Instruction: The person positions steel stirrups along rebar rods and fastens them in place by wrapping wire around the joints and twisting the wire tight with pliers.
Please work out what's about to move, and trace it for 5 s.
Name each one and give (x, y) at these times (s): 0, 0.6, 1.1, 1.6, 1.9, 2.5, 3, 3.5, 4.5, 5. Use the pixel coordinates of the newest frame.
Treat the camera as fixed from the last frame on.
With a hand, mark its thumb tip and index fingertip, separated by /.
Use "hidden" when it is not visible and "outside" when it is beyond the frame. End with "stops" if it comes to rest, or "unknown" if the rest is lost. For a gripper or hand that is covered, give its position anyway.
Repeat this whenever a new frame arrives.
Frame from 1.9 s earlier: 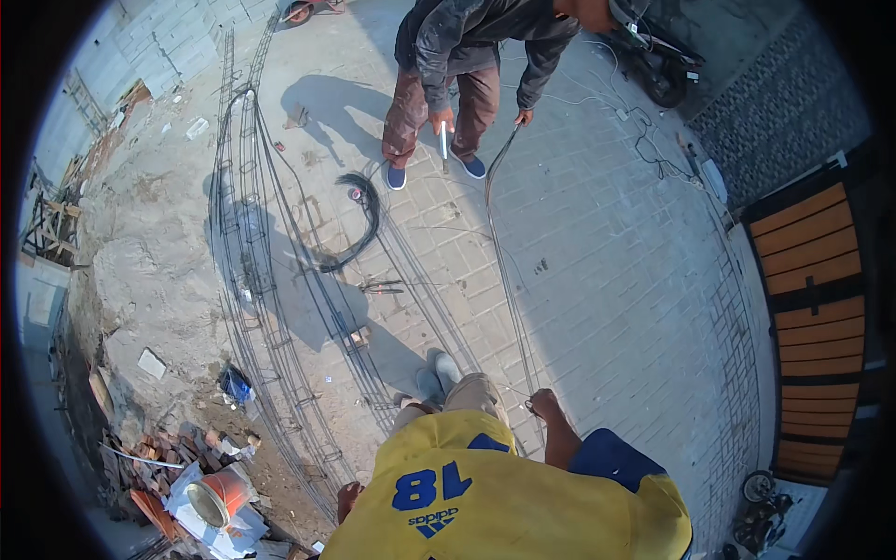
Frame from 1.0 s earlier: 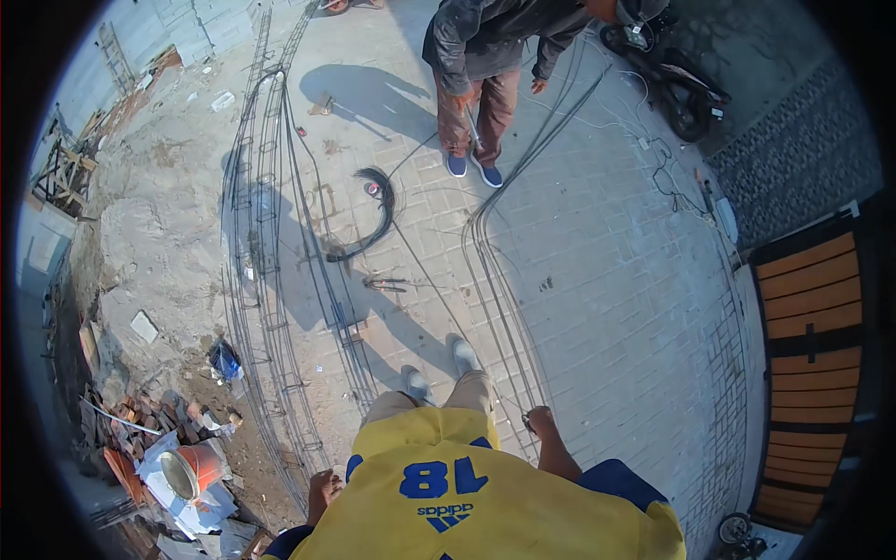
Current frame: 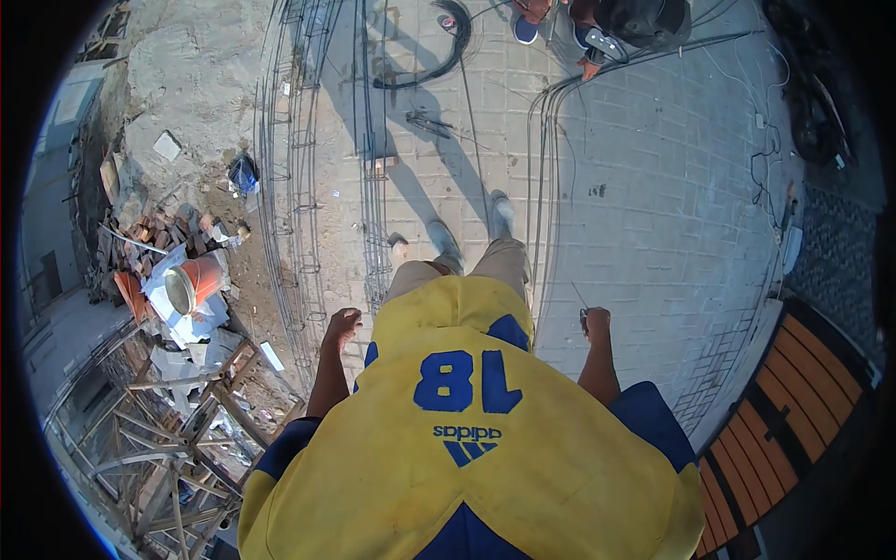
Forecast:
small looped bundle of tie wire: (584, 321) (583, 268) (469, 176) (427, 182) (429, 185) (429, 172) (431, 181) (423, 181) (420, 174) (389, 174)
left hand: (360, 308)/(358, 308) (371, 372)/(375, 374) (398, 265)/(397, 267) (388, 183)/(390, 180) (395, 182)/(399, 183) (389, 181)/(384, 183) (387, 186)/(388, 186) (391, 175)/(390, 180) (394, 172)/(391, 172) (395, 172)/(384, 172)
right hand: (582, 311)/(582, 318) (576, 262)/(580, 265) (453, 163)/(453, 169) (415, 179)/(416, 183) (420, 186)/(421, 191) (407, 166)/(407, 169) (409, 179)/(408, 182) (401, 176)/(401, 179) (404, 179)/(408, 179) (385, 167)/(384, 165)

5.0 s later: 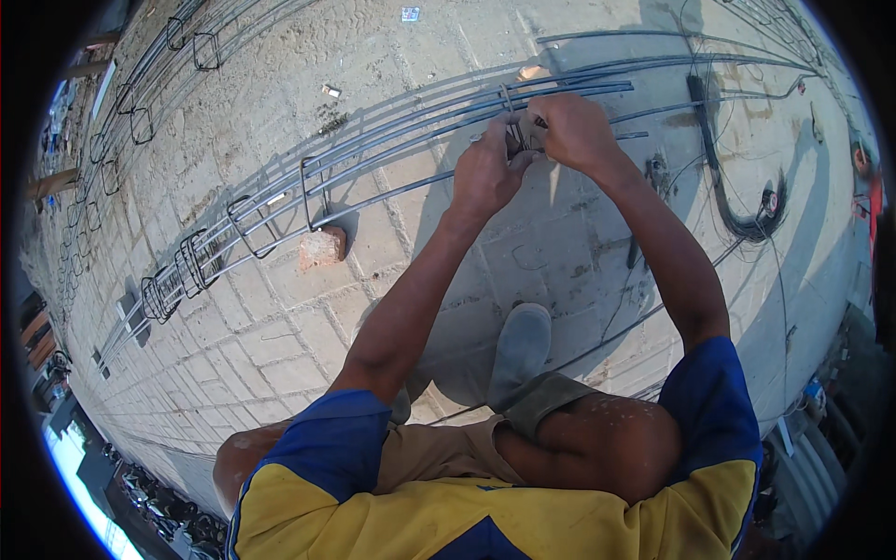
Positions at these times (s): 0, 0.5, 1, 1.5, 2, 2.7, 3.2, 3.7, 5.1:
small looped bundle of tie wire: (521, 136) (546, 114) (536, 117) (519, 121) (524, 124) (521, 122) (528, 249) (517, 225) (532, 269)
pliers with orange and black handles: (652, 185) (652, 185) (652, 185) (652, 185) (652, 185) (652, 185) (652, 185) (652, 185) (656, 211)
square steel stirrup: (510, 112) (504, 114) (510, 117) (490, 120) (494, 120) (490, 117) (493, 123) (495, 125) (503, 126)
left hand: (533, 152)/(523, 121) (527, 151)/(518, 136) (528, 154)/(524, 123) (515, 160)/(506, 130) (517, 158)/(515, 121) (515, 162)/(508, 130) (520, 159)/(492, 135) (518, 160)/(493, 150) (520, 175)/(519, 161)
right hand: (541, 122)/(543, 118) (556, 122)/(560, 90) (561, 144)/(559, 114) (540, 160)/(533, 146) (514, 187)/(531, 144) (510, 168)/(518, 142) (548, 277)/(544, 261) (528, 163)/(530, 163) (651, 214)/(662, 213)

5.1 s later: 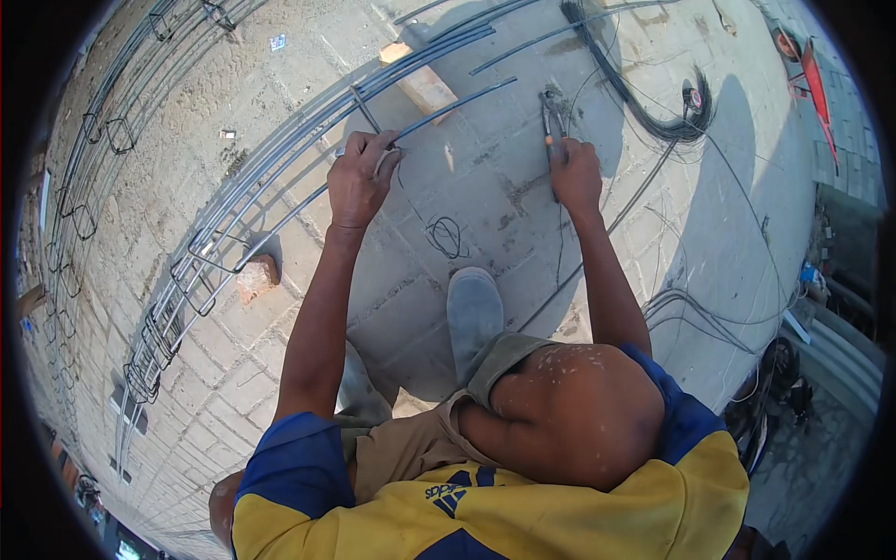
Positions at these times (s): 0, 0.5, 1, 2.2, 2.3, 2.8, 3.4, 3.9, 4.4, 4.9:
small looped bundle of tie wire: (447, 237) (458, 223) (458, 223) (467, 218) (467, 218) (473, 173) (506, 133) (498, 131) (506, 136) (502, 146)
pliers with orange and black handles: (556, 139) (551, 140) (544, 140) (445, 165) (446, 166) (448, 137) (442, 151) (446, 154) (439, 158) (433, 163)
left hand: (401, 151)/(395, 138) (404, 162)/(381, 134) (397, 165)/(374, 140) (406, 164)/(418, 158) (406, 164)/(417, 157) (441, 138)/(457, 141) (438, 116)/(447, 135) (438, 118)/(447, 135) (436, 118)/(443, 136) (433, 120)/(438, 137)
right hand: (553, 144)/(566, 140) (564, 152)/(570, 149) (541, 177)/(564, 153) (508, 177)/(501, 149) (509, 177)/(502, 154) (502, 135)/(485, 114) (518, 171)/(512, 140) (509, 166)/(504, 148) (525, 175)/(523, 147) (511, 177)/(512, 151)

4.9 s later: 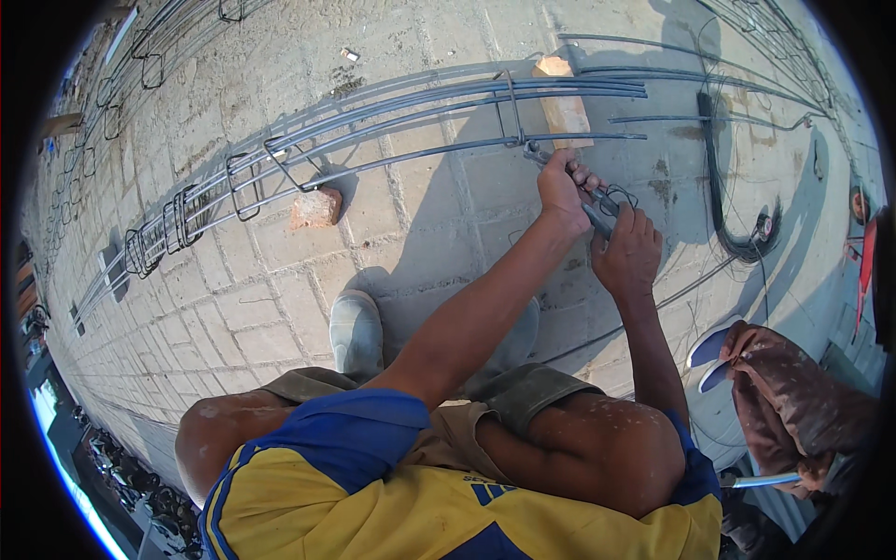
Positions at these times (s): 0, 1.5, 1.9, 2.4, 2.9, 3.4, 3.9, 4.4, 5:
small looped bundle of tie wire: (617, 200) (579, 233) (556, 259) (568, 248) (577, 283) (591, 294) (628, 193) (637, 163) (640, 135)
pliers with orange and black handles: (581, 193) (556, 206) (549, 207) (574, 209) stops
long steel rebar rod: hidden hidden hidden hidden hidden (423, 84) (423, 84) (411, 82) (398, 95)
left hand: (570, 144)/(568, 163) (561, 154)/(565, 175) (562, 153)/(562, 175) (579, 190)/(574, 198) (612, 215)/(608, 213) (600, 157)/(609, 167) (518, 66)/(503, 53) (512, 66)/(485, 76) (500, 86)/(502, 61)
right hand: (608, 229)/(622, 208) (552, 258)/(568, 248) (548, 253)/(564, 234) (565, 276)/(590, 246) (624, 211)/(614, 193) (584, 189)/(568, 191) (614, 139)/(629, 106) (603, 128)/(618, 82) (626, 89)/(630, 80)

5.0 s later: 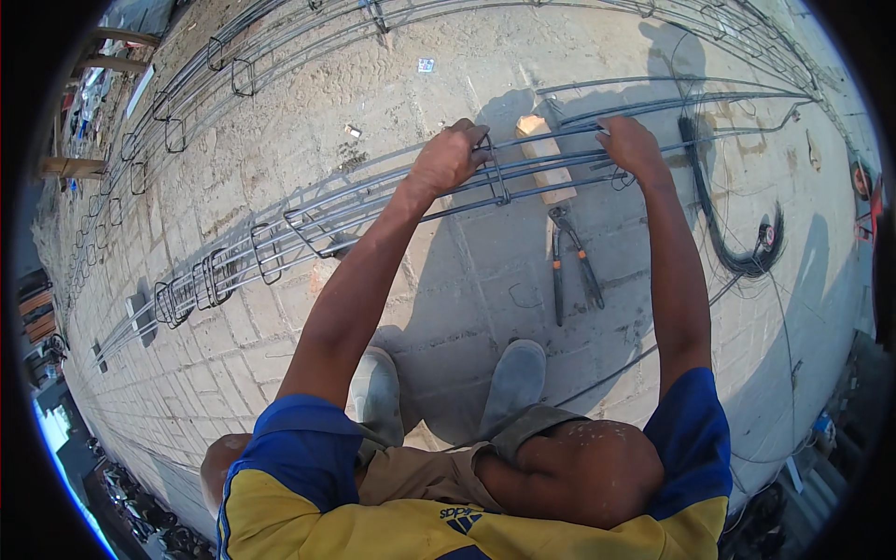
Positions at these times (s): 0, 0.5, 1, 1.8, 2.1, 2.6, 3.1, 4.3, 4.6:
small looped bundle of tie wire: (620, 176) (616, 164) (602, 260) (537, 210) (508, 210) (500, 105) (513, 121) (499, 118) (501, 121)
long steel rebar rod: (392, 174) (396, 165) (380, 170) (376, 175) (368, 176) (379, 167) (393, 163) (385, 165) (385, 164)
left hand: (484, 153)/(484, 128) (495, 132)/(481, 135) (496, 121)/(479, 134) (501, 136)/(479, 132) (488, 137)/(471, 135) (486, 133)/(482, 137) (500, 132)/(495, 133) (489, 125)/(486, 126) (485, 126)/(480, 126)
right hand: (602, 134)/(605, 124) (610, 118)/(613, 119) (564, 192)/(552, 196) (530, 191)/(534, 196) (509, 159)/(521, 169) (510, 109)/(516, 103) (517, 140)/(512, 129) (522, 144)/(519, 142) (525, 137)/(531, 136)

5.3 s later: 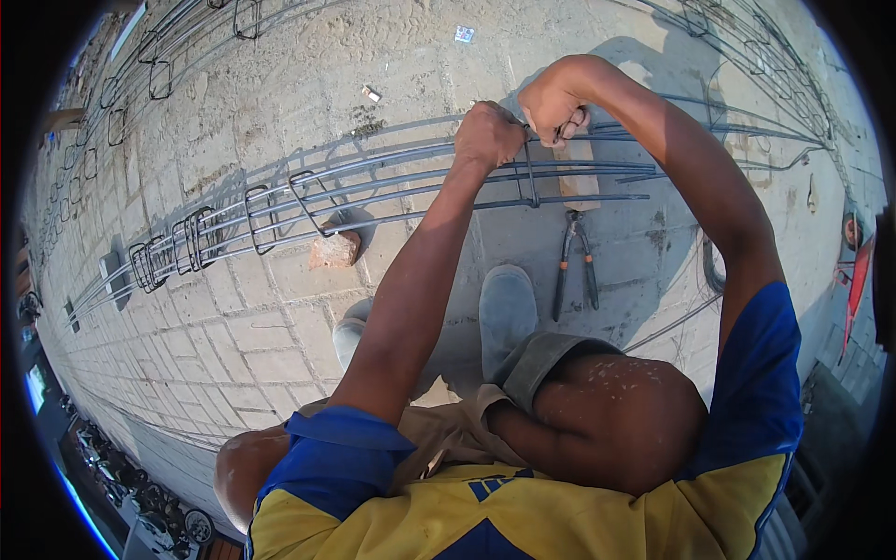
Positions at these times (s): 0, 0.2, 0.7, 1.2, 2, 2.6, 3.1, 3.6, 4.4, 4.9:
small looped bundle of tie wire: (563, 129) (560, 84) (515, 82) (515, 82) (515, 82) (515, 82) (515, 82) (515, 82) hidden hidden
pliers with orange and black handles: (575, 262) (575, 262) (575, 262) (596, 264) (582, 76) (573, 78) (614, 119) (567, 68) (614, 106) (597, 86)
square steel stirrup: (525, 171) (552, 169) (532, 172) (530, 172) (531, 178) (529, 180) (538, 175) (532, 175) (537, 167) (537, 167)
long steel rebar rod: (413, 151) (443, 141) (430, 143) (419, 145) (413, 148) (410, 150) (416, 150) (412, 144) stops
left hand: (525, 131)/(515, 129) (553, 133)/(538, 129) (542, 122)/(511, 118) (547, 139)/(519, 124) (543, 140)/(522, 118) (550, 142)/(523, 132) (518, 145)/(527, 136) (520, 143)/(525, 131) (639, 128)/(615, 63) (635, 73)/(609, 46)
right hand: (559, 138)/(565, 138) (536, 83)/(549, 87) (568, 296)/(608, 273) (598, 295)/(605, 281) (617, 49)/(586, 39) (598, 38)/(568, 23) (645, 129)/(646, 114) (580, 21)/(569, 26) (661, 120)/(661, 117) (667, 81)/(659, 77)

